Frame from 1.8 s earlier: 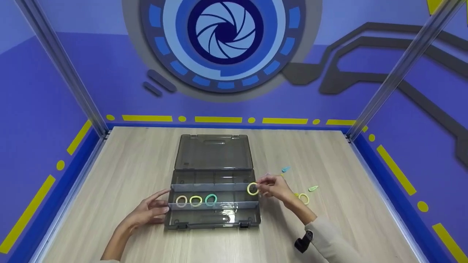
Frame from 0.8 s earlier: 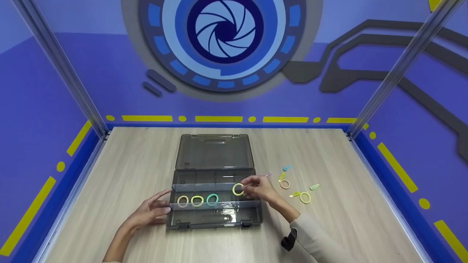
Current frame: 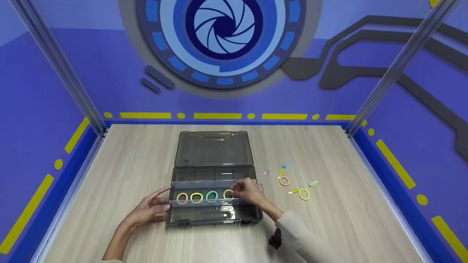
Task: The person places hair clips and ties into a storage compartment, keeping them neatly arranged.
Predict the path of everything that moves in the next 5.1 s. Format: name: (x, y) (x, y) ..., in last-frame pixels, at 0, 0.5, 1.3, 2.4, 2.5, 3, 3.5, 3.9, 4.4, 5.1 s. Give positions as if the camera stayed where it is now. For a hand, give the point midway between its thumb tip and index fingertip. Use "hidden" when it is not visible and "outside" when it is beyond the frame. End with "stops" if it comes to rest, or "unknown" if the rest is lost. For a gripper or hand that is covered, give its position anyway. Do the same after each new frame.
peach hair tie: (284, 180) (284, 180) (284, 180) (284, 180) (284, 180) (284, 181) (284, 181) (286, 183) (283, 180) (264, 182)
right hand: (235, 194) (234, 194) (264, 179) (294, 181) (293, 181) (290, 183) (289, 183) (290, 183) (287, 180) (268, 180)

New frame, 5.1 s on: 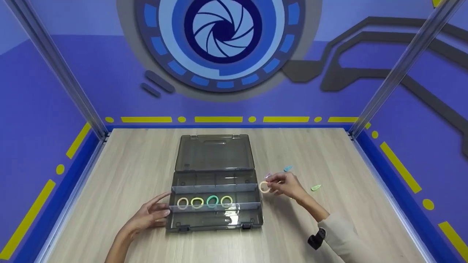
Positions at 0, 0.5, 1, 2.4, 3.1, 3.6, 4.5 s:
peach hair tie: (265, 187) (249, 191) (240, 195) (238, 200) stops
right hand: (269, 185) (255, 190) (246, 195) (245, 194) (283, 185) (309, 191) (314, 200)

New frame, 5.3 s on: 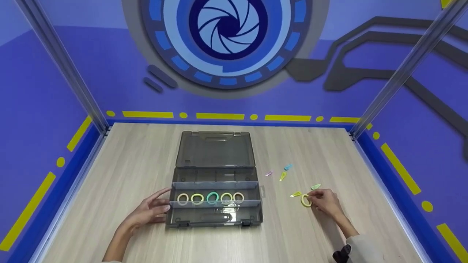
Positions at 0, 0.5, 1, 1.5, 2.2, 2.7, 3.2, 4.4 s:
yellow hair tie: (306, 200) (301, 195) (285, 189) (261, 187) (250, 191) stops
right hand: (310, 199) (305, 194) (288, 187) (266, 186) (254, 189) (253, 193) (254, 194) (294, 187)

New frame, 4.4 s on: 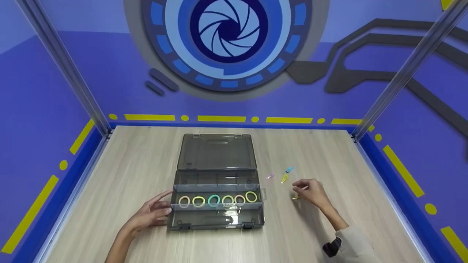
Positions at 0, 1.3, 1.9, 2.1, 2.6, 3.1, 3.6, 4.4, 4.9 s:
yellow hair clip: (296, 197) (293, 195) (295, 195) (294, 195) (293, 195) (293, 194) (283, 190) (254, 179) (237, 173)
right hand: (296, 189) (297, 197) (297, 199) (297, 200) (297, 200) (297, 197) (286, 191) (258, 180) (240, 174)

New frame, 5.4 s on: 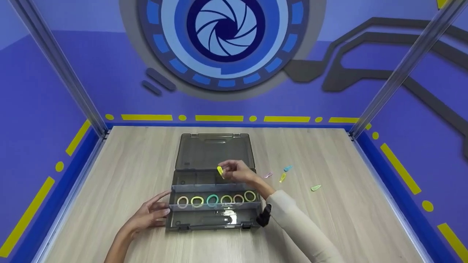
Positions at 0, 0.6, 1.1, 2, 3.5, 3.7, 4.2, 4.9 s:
yellow hair clip: (221, 172) (204, 174) (191, 178) (186, 182) stops
right hand: (224, 174) (209, 176) (195, 181) (193, 184) (271, 162) (283, 165) (294, 171) (289, 173)

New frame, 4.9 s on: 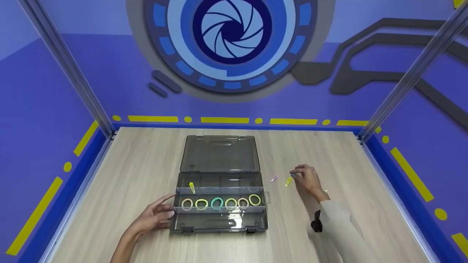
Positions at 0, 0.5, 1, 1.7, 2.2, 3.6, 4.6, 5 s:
blue hair clip: (294, 173) (295, 173) (296, 172) (281, 167) (270, 169) (233, 176) (214, 176) (205, 179)
right hand: (295, 177) (297, 177) (298, 174) (283, 171) (272, 173) (235, 180) (217, 178) (210, 182)

